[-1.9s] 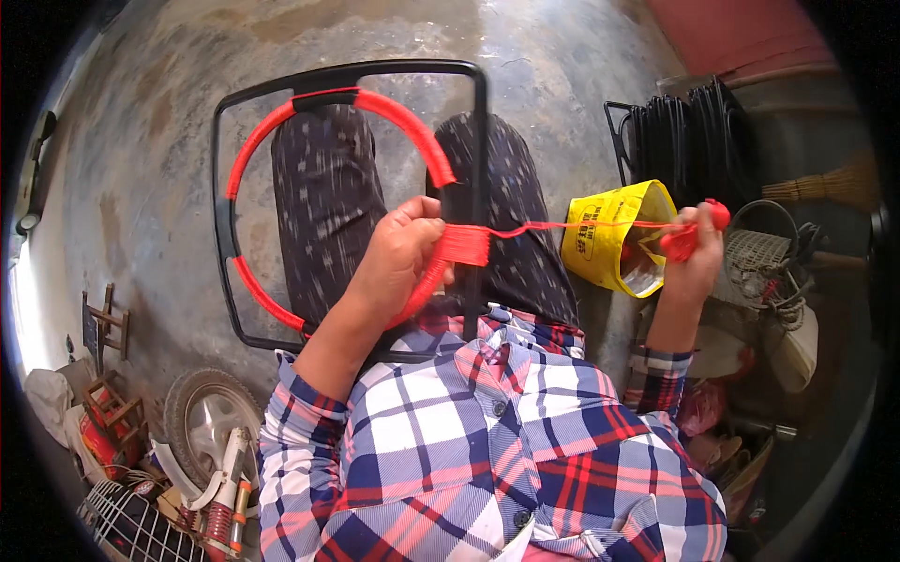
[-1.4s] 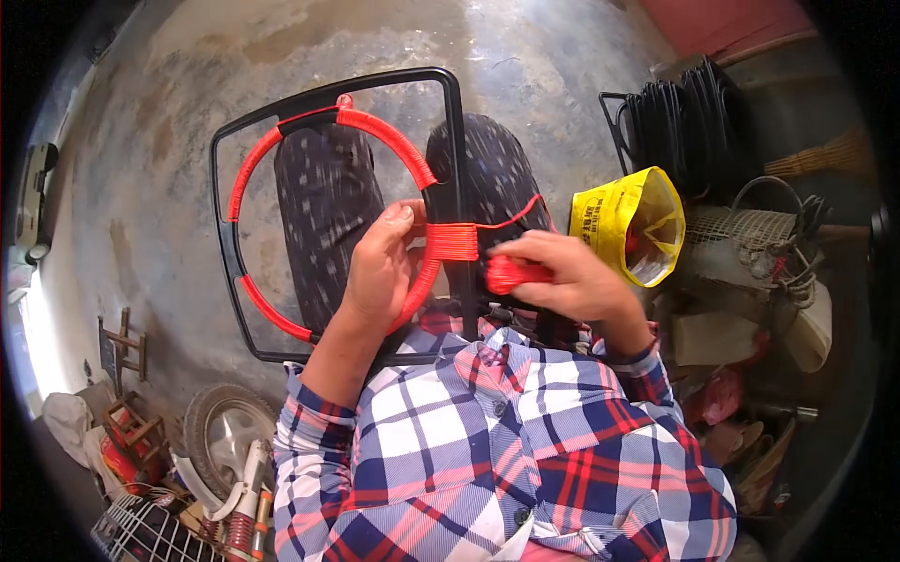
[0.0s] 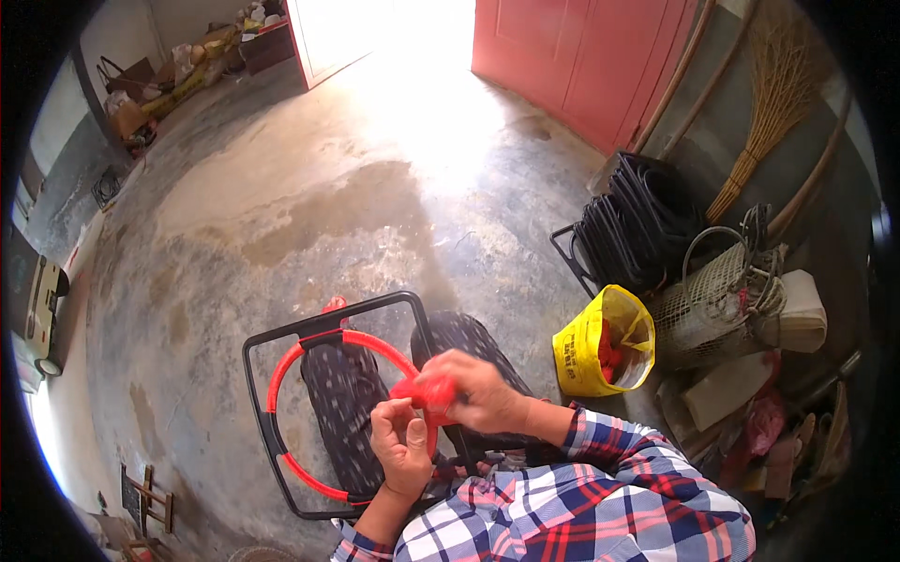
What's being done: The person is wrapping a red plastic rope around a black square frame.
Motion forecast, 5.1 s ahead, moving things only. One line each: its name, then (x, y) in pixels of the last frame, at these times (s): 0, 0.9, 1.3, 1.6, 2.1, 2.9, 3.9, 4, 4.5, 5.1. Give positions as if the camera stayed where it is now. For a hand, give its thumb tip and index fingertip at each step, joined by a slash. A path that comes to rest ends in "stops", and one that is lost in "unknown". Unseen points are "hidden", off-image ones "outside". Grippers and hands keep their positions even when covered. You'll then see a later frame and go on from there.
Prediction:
red plastic rope bundle: (426, 392) (546, 347) (519, 379) (519, 382) (521, 385) (483, 387) (482, 388) (482, 387) (492, 368) (476, 388)
left hand: (418, 418)/(406, 405) (407, 395)/(424, 380) (418, 405)/(433, 396) (422, 405)/(430, 403) (421, 399)/(432, 392) (422, 398)/(421, 405) (413, 403)/(419, 402) stops
right hand: (440, 401)/(429, 377) (543, 349)/(529, 335) (501, 378)/(509, 382) (502, 381)/(510, 389) (503, 381)/(514, 391) (466, 389)/(458, 384) (462, 390)/(464, 393) (462, 386)/(464, 389) (473, 372)/(475, 370) (454, 391)/(466, 398)

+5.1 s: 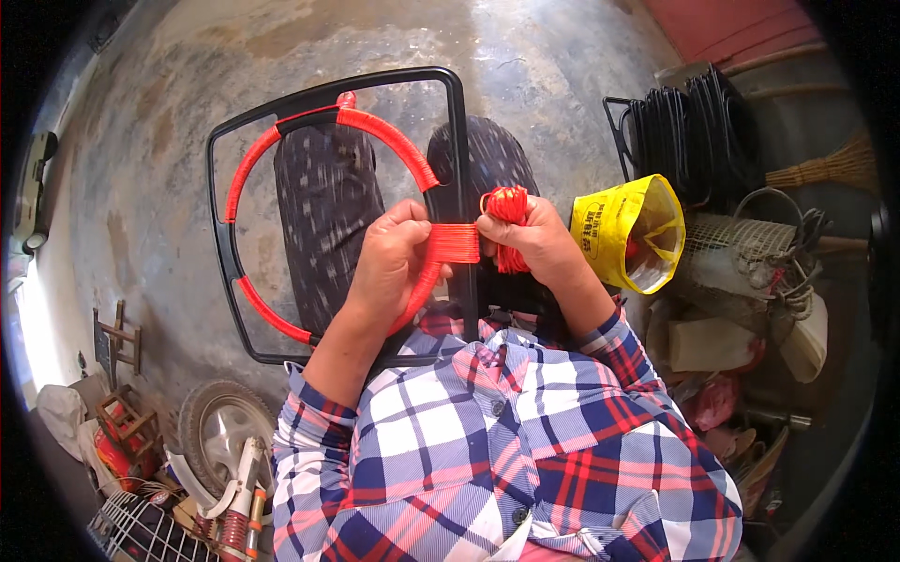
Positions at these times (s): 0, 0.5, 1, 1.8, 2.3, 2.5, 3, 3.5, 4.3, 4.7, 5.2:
red plastic rope bundle: (508, 223) (512, 235) (544, 171) (399, 192) (537, 218) (646, 252) (504, 237) (531, 247) (704, 227) (499, 245) (481, 211)
left hand: (424, 222)/(426, 222) (429, 238)/(424, 236) (423, 226)/(431, 214) (443, 238)/(444, 202) (431, 229)/(441, 212) (429, 219)/(439, 200) (442, 234)/(439, 221) (442, 234)/(438, 228) (424, 219)/(431, 207) (403, 205)/(436, 194) (421, 214)/(424, 202)
right hand: (479, 220)/(491, 232) (485, 241)/(498, 248) (532, 172)/(536, 147) (475, 228)/(477, 208) (577, 215)/(565, 204) (681, 226)/(654, 214) (484, 234)/(490, 219) (515, 259)/(511, 231) (717, 213)/(712, 196) (487, 267)/(479, 201) (489, 208)/(483, 159)

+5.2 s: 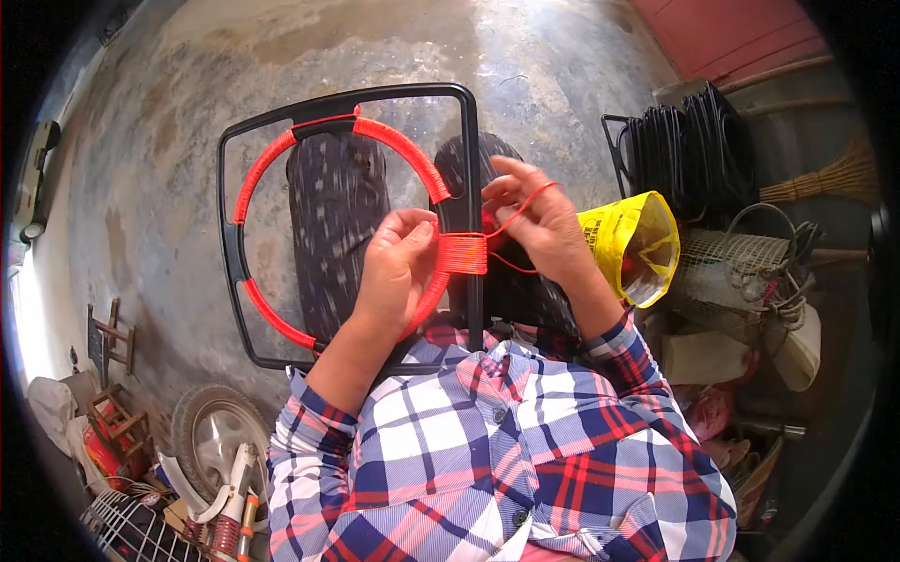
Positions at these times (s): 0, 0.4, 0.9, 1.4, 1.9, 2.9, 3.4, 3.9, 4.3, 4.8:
red plastic rope bundle: (485, 223) (446, 231) (589, 263) (616, 216) (565, 235) (561, 268) (517, 238) (508, 232) (507, 231) (511, 225)
left hand: (427, 224)/(430, 213) (447, 258)/(424, 223) (412, 216)/(418, 200) (422, 217)/(449, 201) (431, 232)/(452, 222) (431, 235)/(445, 223) (431, 229)/(444, 218) (429, 226)/(446, 228) (440, 232)/(435, 238) (438, 232)/(435, 241)
right hand: (493, 221)/(489, 173) (450, 242)/(439, 202) (586, 267)/(576, 258) (608, 217)/(591, 193) (546, 227)/(549, 236) (538, 268)/(547, 274) (495, 230)/(487, 224) (484, 235)/(487, 238) (486, 235)/(495, 237) (490, 234)/(487, 229)

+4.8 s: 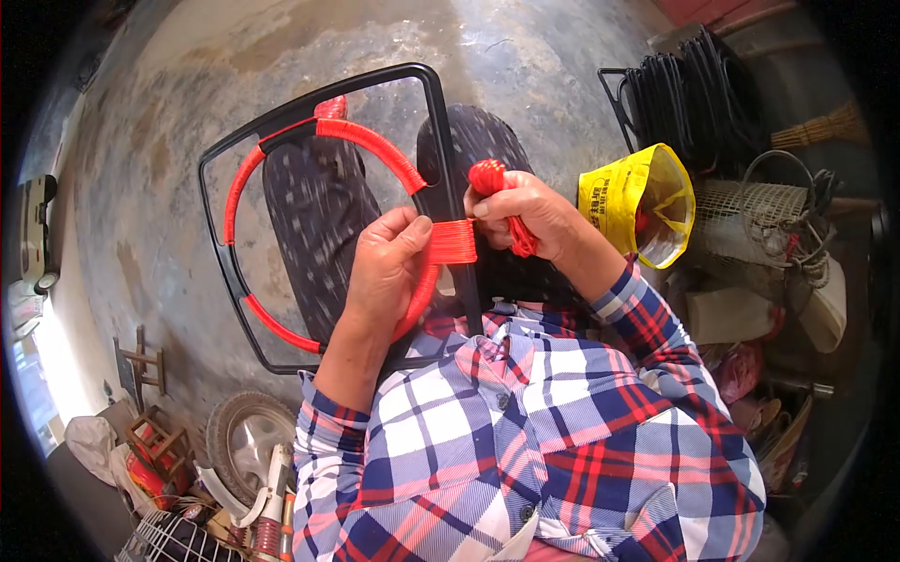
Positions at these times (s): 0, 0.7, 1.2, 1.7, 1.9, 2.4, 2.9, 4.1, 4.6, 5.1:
red plastic rope bundle: (501, 201) (426, 169) (389, 202) (607, 225) (700, 198) (612, 189) (559, 201) (696, 186) (615, 197) (484, 224)
left hand: (425, 219)/(423, 228) (386, 214)/(382, 176) (428, 230)/(425, 195) (419, 216)/(424, 192) (416, 214)/(423, 189) (432, 226)/(427, 208) (427, 227)/(419, 217) (402, 207)/(429, 211) (400, 203)/(428, 203) (408, 199)/(443, 194)
right hand: (479, 213)/(476, 208) (461, 179)/(434, 151) (475, 213)/(474, 188) (642, 196)/(607, 185) (722, 182)/(691, 166) (594, 189)/(592, 175) (518, 205)/(528, 190) (713, 163)/(701, 170) (625, 199)/(608, 181) (468, 242)/(452, 167)

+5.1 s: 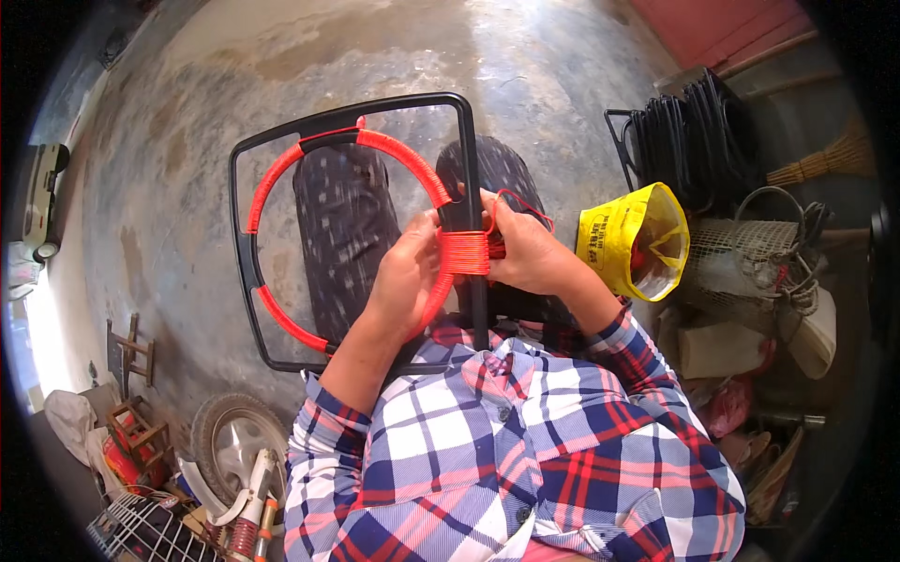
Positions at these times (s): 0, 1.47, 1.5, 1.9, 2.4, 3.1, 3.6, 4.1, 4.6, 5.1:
red plastic rope bundle: (494, 246) (634, 197) (641, 194) (508, 252) (550, 222) (545, 233) (579, 235) (636, 245) (419, 220) (414, 217)
left hand: (427, 215)/(459, 215) (416, 217)/(434, 197) (416, 218)/(437, 197) (431, 245)/(452, 211) (435, 249)/(460, 220) (429, 237)/(448, 227) (413, 235)/(439, 215) (421, 239)/(449, 222) (425, 231)/(417, 190) (442, 249)/(456, 228)
right hand: (477, 262)/(469, 191) (620, 181)/(606, 167) (632, 174)/(618, 158) (496, 250)/(483, 236) (549, 195)/(542, 204) (531, 229)/(538, 239) (590, 206)/(577, 218) (649, 223)/(643, 223) (450, 223)/(431, 198) (479, 242)/(477, 219)

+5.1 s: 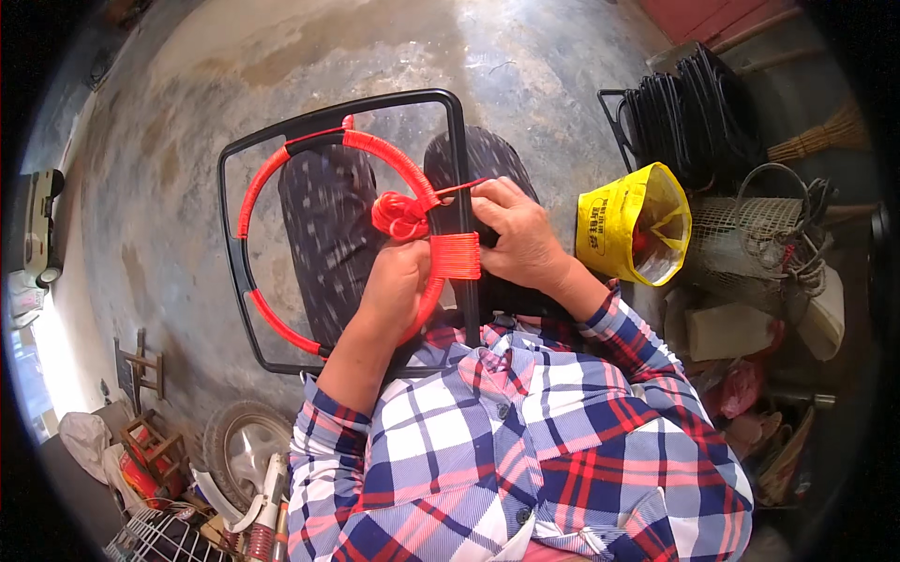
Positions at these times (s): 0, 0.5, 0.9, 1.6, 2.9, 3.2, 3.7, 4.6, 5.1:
black square frame with red-wrapped ring: (346, 233) (343, 239) (345, 242) (347, 236) (328, 238) (336, 236) stops
red plastic rope bundle: (402, 215) (593, 216) (636, 196) (527, 232) (464, 241) (466, 238) (409, 223) (595, 222) (588, 192)
left hand: (434, 246)/(447, 224) (427, 234)/(438, 212) (423, 231)/(434, 213) (437, 238)/(439, 223) (399, 216)/(438, 209) (415, 223)/(443, 222) (390, 221)/(401, 214) (387, 216)/(404, 198) (400, 219)/(432, 199)
right hand: (472, 236)/(468, 212) (629, 220)/(615, 198) (630, 193)/(624, 183) (522, 256)/(515, 231) (455, 261)/(463, 212) (453, 259)/(462, 211) (466, 228)/(468, 178) (595, 212)/(585, 214) (571, 193)/(550, 173)

